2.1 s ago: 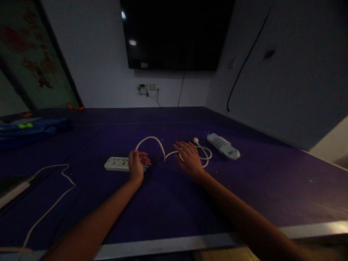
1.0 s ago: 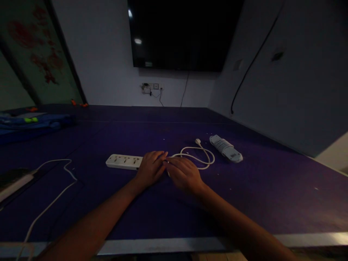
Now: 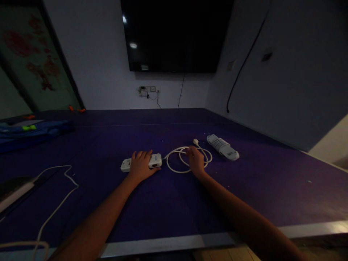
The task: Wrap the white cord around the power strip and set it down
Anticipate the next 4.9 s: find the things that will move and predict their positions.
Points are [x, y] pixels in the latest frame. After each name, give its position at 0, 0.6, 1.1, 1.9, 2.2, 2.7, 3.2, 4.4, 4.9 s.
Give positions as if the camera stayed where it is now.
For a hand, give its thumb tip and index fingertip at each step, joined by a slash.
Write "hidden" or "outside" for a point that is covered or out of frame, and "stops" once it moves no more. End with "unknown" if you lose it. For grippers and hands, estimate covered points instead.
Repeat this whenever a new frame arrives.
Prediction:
white power strip with cord: [142, 163] [167, 163] [154, 148] [156, 154] [160, 157] [170, 171] [167, 162] [148, 148] [146, 147]
left hand: [160, 169]/[153, 152] [163, 174]/[162, 160] [159, 158]/[150, 153] [154, 161]/[151, 149] [153, 163]/[157, 152] [162, 173]/[164, 160] [161, 170]/[159, 157] [151, 156]/[139, 151] [150, 155]/[138, 150]
right hand: [189, 149]/[186, 153] [206, 143]/[200, 146] [177, 165]/[172, 156] [173, 166]/[171, 167] [178, 160]/[174, 160] [182, 157]/[179, 155] unknown

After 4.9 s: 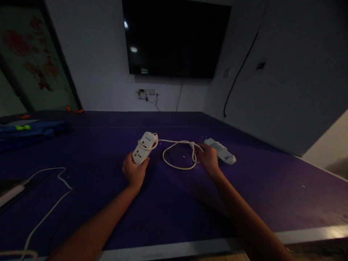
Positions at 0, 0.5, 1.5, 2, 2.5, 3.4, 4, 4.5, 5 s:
white power strip with cord: [143, 149] [131, 147] [155, 158] [171, 179] [173, 187] [170, 168] [156, 154] [150, 154] [153, 155]
left hand: [147, 158]/[135, 152] [136, 155]/[126, 153] [147, 165]/[150, 152] [160, 177]/[168, 168] [165, 186]/[170, 172] [163, 177]/[161, 161] [153, 167]/[149, 156] [147, 164]/[142, 155] [150, 165]/[145, 154]
right hand: [197, 147]/[194, 147] [170, 168]/[169, 165] [160, 191]/[163, 185] [177, 165]/[178, 164] [176, 158]/[176, 161] unknown

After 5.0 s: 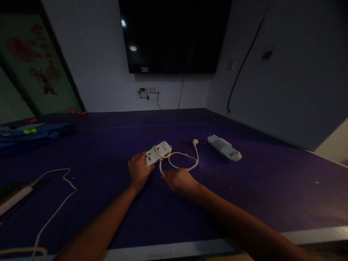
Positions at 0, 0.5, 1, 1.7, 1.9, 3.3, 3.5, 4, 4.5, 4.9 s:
white power strip with cord: [156, 154] [166, 166] [176, 180] [174, 169] [168, 160] [157, 154] [160, 156] [164, 164] [166, 168] [167, 170]
left hand: [153, 164]/[147, 153] [160, 169]/[162, 158] [169, 182]/[171, 168] [169, 181]/[168, 164] [166, 174]/[162, 159] [153, 162]/[147, 151] [155, 163]/[152, 151] [155, 168]/[159, 155] [166, 184]/[162, 157] [166, 184]/[161, 161]
right hand: [163, 178]/[165, 177] [168, 175]/[173, 172] [173, 173]/[177, 169] unknown

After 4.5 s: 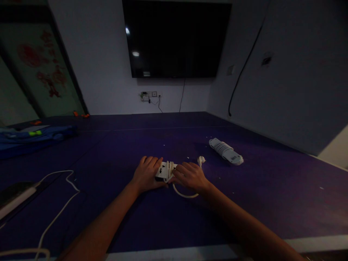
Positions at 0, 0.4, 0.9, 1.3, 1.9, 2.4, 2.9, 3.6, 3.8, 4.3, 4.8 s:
white power strip with cord: [167, 171] [168, 173] [169, 173] [174, 187] [174, 175] [164, 158] [162, 157] [168, 160] [170, 159] [171, 155] [171, 156]
left hand: [168, 187]/[163, 160] [167, 187]/[163, 164] [169, 188]/[162, 164] [173, 203]/[170, 174] [176, 194]/[168, 166] [166, 167]/[160, 159] [165, 166]/[155, 159] [171, 173]/[160, 157] [166, 169]/[159, 155] [163, 164]/[157, 159] [162, 166]/[155, 159]
right hand: [171, 179]/[174, 174] [173, 173]/[173, 159] [180, 162]/[177, 153] [175, 167]/[180, 165] [176, 162]/[172, 163] [173, 169]/[169, 173] [162, 178]/[164, 180] [175, 160]/[173, 175] [179, 156]/[175, 170] [182, 153]/[176, 165] [187, 153]/[173, 163]

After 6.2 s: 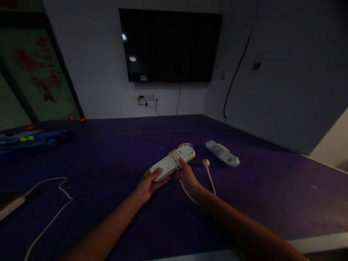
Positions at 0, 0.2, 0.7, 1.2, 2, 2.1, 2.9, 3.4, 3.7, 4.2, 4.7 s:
white power strip with cord: [172, 162] [171, 163] [165, 159] [170, 162] [174, 165] [173, 164] [162, 158] [157, 159] [171, 175] [182, 198] [172, 161]
left hand: [161, 168]/[162, 167] [163, 169]/[160, 166] [159, 168]/[152, 158] [157, 171]/[159, 162] [162, 174]/[156, 160] [161, 169]/[160, 165] [158, 168]/[149, 161] [155, 167]/[146, 158] [164, 180]/[160, 166] [161, 193]/[168, 179] [162, 170]/[157, 164]
right hand: [179, 158]/[174, 161] [179, 157]/[173, 162] [177, 159]/[167, 170] [184, 155]/[169, 167] [177, 160]/[176, 160] [176, 160]/[177, 160] [173, 162]/[170, 173] [174, 173]/[174, 175] [175, 173]/[176, 170] [177, 174]/[175, 175] unknown

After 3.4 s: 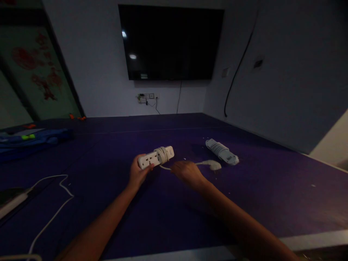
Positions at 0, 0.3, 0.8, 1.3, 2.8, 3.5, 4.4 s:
white power strip with cord: [157, 157] [170, 173] [180, 195] [171, 159] [171, 162] [170, 164] [172, 158]
left hand: [155, 165]/[146, 156] [163, 177]/[159, 164] [161, 190]/[167, 177] [162, 168]/[156, 162] [173, 184]/[163, 164] [170, 174]/[161, 164] [169, 172]/[161, 156]

